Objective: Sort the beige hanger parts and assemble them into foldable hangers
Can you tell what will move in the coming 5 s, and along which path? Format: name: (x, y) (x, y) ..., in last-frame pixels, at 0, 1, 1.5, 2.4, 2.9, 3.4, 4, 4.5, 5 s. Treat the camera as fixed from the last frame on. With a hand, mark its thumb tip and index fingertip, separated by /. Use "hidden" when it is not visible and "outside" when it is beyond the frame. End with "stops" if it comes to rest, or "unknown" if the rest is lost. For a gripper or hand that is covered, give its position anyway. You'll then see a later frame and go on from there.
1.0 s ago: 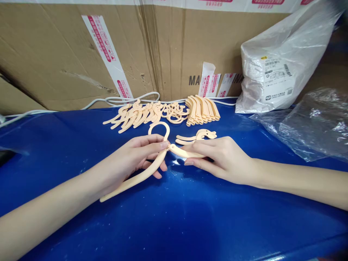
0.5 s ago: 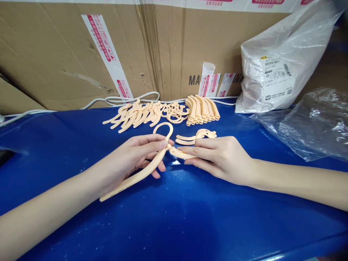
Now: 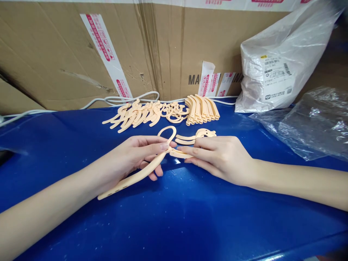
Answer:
beige folding hanger with hook: (167, 150) (168, 154) (167, 154) (166, 156) (167, 157) (168, 158) (169, 163) stops
left hand: (173, 146)/(175, 144) (176, 152)/(172, 152) (174, 151)/(169, 153) (173, 153)/(167, 151) (173, 156)/(169, 156) (175, 157)/(170, 159) (173, 160)/(170, 165) (176, 159)/(170, 165) (176, 159)/(172, 164)
right hand: (189, 158)/(179, 150) (187, 163)/(179, 152) (185, 168)/(178, 156) (186, 170)/(180, 159) (186, 172)/(179, 160) (187, 170)/(179, 159) (186, 169)/(191, 164) (186, 159)/(186, 149) (187, 165)/(178, 151)

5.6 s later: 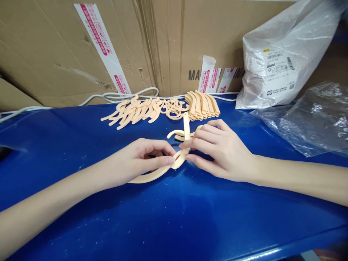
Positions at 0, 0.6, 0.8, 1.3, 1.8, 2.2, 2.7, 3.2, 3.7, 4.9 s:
beige folding hanger with hook: (175, 162) (188, 156) (200, 152) (204, 138) (205, 132) (203, 131) (201, 136) (199, 138) (189, 143) (199, 135)
beige curved hanger extension: (182, 138) (182, 138) (182, 138) (188, 139) (171, 141) (169, 144) (161, 147) hidden hidden (166, 147)
beige curved hanger extension: (194, 133) (194, 133) (194, 133) (188, 135) (172, 133) (171, 135) (155, 143) (140, 143) (140, 143) hidden
left hand: (179, 159)/(178, 166) (173, 158)/(184, 159) (172, 155)/(183, 149) (182, 169)/(185, 140) (172, 154)/(163, 145) (175, 159)/(174, 144) (143, 157)/(152, 156) (138, 155)/(146, 149) (137, 153)/(145, 151) (168, 151)/(162, 157)
right hand: (186, 158)/(183, 151) (190, 146)/(188, 144) (194, 140)/(195, 141) (205, 134)/(197, 134) (204, 128)/(201, 127) (204, 129)/(199, 128) (207, 131)/(194, 132) (202, 131)/(195, 130) (184, 163)/(189, 159) (191, 157)/(181, 148)

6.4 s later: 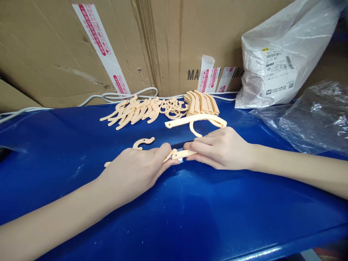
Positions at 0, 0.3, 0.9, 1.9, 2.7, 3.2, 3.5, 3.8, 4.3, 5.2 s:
beige curved hanger extension: (168, 156) (170, 159) (170, 160) (162, 161) (156, 164) (162, 162) (163, 167) (162, 167) (163, 166) (159, 166)
left hand: (178, 160)/(161, 164) (172, 158)/(160, 164) (172, 159)/(156, 162) (173, 162)/(161, 166) (171, 166)/(164, 170) (169, 155)/(169, 169) (172, 159)/(172, 171) (173, 160)/(174, 172) (173, 159)/(172, 171) (169, 165)/(160, 172)
right hand: (189, 159)/(187, 150) (189, 160)/(189, 152) (188, 160)/(191, 161) (187, 162)/(193, 161) (188, 162)/(187, 157) (189, 159)/(187, 153) (190, 159)/(188, 153) (189, 160)/(185, 152) (189, 162)/(183, 154) (188, 162)/(181, 155)

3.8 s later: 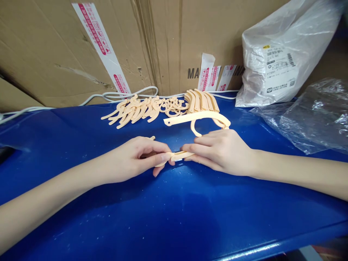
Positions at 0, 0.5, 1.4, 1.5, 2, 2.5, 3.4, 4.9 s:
beige folding hanger with hook: (197, 134) (196, 136) (194, 137) (194, 137) (194, 135) (195, 136) (196, 138) (193, 140)
beige curved hanger extension: (161, 164) (162, 163) (158, 163) (158, 163) (164, 144) (161, 151) (165, 154) (169, 160)
left hand: (171, 157)/(173, 169) (171, 157)/(171, 168) (168, 163)/(159, 169) (165, 161)/(162, 169) (161, 148)/(163, 153) (172, 156)/(162, 161) (174, 161)/(164, 162) (172, 162)/(159, 163)
right hand: (188, 157)/(184, 150) (187, 159)/(182, 151) (186, 159)/(180, 153) (186, 159)/(179, 153) (185, 156)/(182, 153) (186, 156)/(182, 152) (188, 160)/(184, 155) (187, 163)/(185, 163)

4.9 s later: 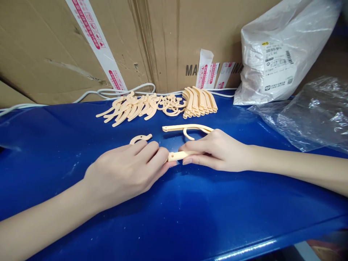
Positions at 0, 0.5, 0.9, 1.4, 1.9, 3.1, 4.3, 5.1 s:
beige folding hanger with hook: (191, 138) (192, 136) (193, 134) (193, 133) (191, 137) (193, 133) (194, 133) (196, 130)
beige curved hanger extension: (166, 159) (157, 159) (157, 157) (159, 155) (161, 165) hidden (166, 151) (157, 142)
left hand: (170, 161)/(155, 162) (171, 161)/(156, 161) (173, 160)/(158, 163) (172, 159)/(154, 163) (172, 164)/(153, 168) (177, 167)/(163, 170) (172, 153)/(165, 167) (156, 142)/(154, 153)
right hand: (185, 162)/(182, 161) (185, 161)/(181, 158) (184, 161)/(181, 156) (185, 160)/(177, 154) (184, 162)/(182, 159) (178, 169)/(182, 161) (186, 158)/(196, 154) (184, 153)/(198, 149)

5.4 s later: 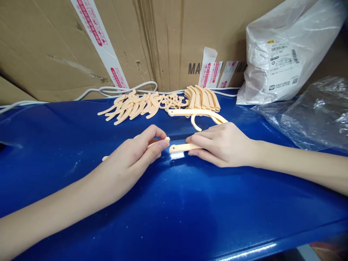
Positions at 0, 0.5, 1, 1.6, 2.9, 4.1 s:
beige curved hanger extension: (158, 143) (169, 144) (158, 157) (151, 167) stops
left hand: (169, 141)/(166, 147) (170, 146)/(173, 159) (177, 142)/(178, 164) (179, 150)/(186, 168) (181, 151)/(176, 171) (178, 151)/(171, 170)
right hand: (191, 152)/(192, 148) (192, 152)/(181, 146) (192, 154)/(184, 148) (191, 158)/(185, 151) (189, 157)/(185, 154) (191, 156)/(174, 148)

